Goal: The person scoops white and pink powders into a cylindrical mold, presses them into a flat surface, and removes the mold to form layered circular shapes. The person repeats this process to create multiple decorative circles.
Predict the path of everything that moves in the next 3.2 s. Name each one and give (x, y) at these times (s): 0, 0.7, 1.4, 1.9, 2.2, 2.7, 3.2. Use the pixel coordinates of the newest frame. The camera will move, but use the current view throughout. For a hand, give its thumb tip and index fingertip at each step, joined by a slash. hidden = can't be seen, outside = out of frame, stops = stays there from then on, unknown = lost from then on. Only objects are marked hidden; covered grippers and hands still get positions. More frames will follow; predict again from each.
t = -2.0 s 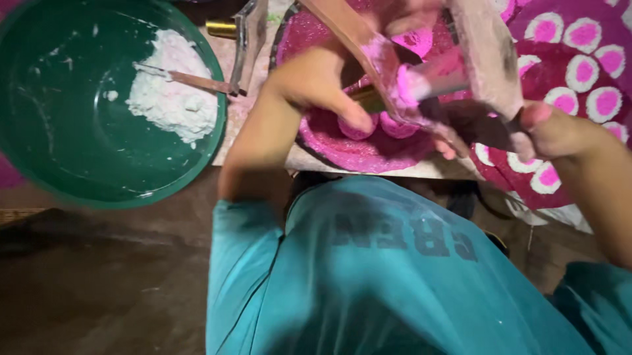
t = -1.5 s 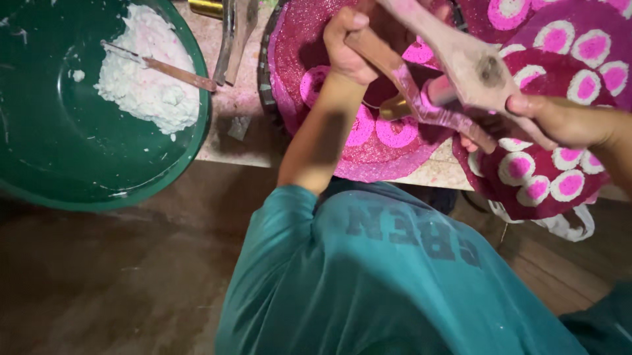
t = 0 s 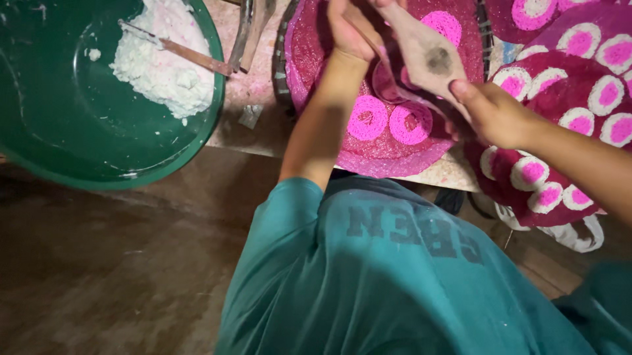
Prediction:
wooden dough press with brass cylinder: (421, 64) (585, 104) (555, 109) (534, 89) (435, 88) (476, 47) (548, 52)
thin white ring mold: (393, 83) (393, 89) (340, 54) (342, 96) (347, 137) stops
round woven tray with pink mesh: (380, 79) (380, 79) (391, 86) (394, 86) (394, 86) (412, 77) (385, 81)
right hand: (465, 84)/(455, 122) (626, 173)/(547, 109) (582, 174)/(508, 134) (562, 159)/(501, 112) (476, 117)/(433, 124) (543, 64)/(482, 68) (617, 101)/(504, 96)

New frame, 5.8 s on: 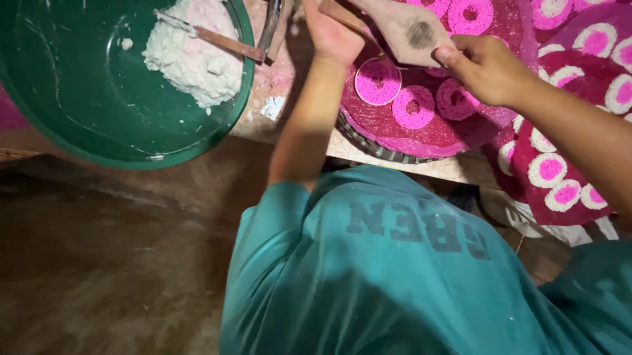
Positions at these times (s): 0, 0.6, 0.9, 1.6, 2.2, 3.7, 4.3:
wooden dough press with brass cylinder: (403, 35) (482, 25) (512, 36) (552, 59) (440, 33) outside (538, 23)
thin white ring mold: (378, 81) (378, 81) (397, 93) (409, 34) hidden (392, 42) (394, 45)
left hand: outside (371, 98)/(364, 37) (382, 116)/(378, 45) (398, 41)/outside outside outside (397, 71)/(388, 4)
right hand: (443, 51)/(454, 72) (516, 47)/(477, 66) (544, 74)/(493, 73) (574, 104)/(521, 91) (488, 32)/(469, 84) outside/(490, 21) (563, 61)/(514, 72)

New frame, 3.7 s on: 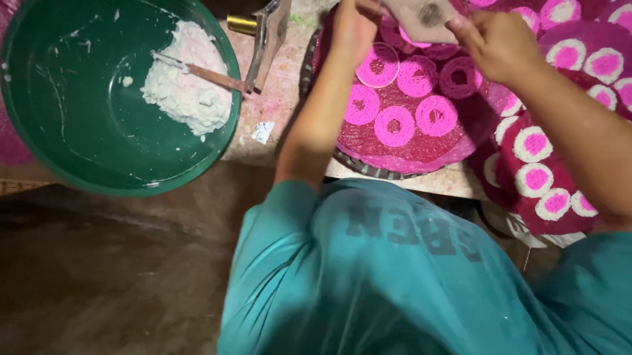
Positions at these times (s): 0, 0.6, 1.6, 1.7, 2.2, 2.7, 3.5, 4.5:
wooden dough press with brass cylinder: (417, 20) (514, 41) (555, 67) (556, 69) (369, 230) (228, 241) outside outside
thin white ring mold: (377, 65) (381, 67) (358, 22) (362, 24) (347, 27) stops
left hand: outside (385, 91)/(371, 31) (368, 51)/outside (373, 51)/outside (434, 238)/(417, 228) (225, 226)/(232, 199) outside outside
right hand: (454, 21)/(469, 41) (541, 75)/(496, 86) (564, 109)/(520, 113) (564, 114)/(518, 115) (434, 244)/(442, 183) (293, 243)/(313, 219) outside outside

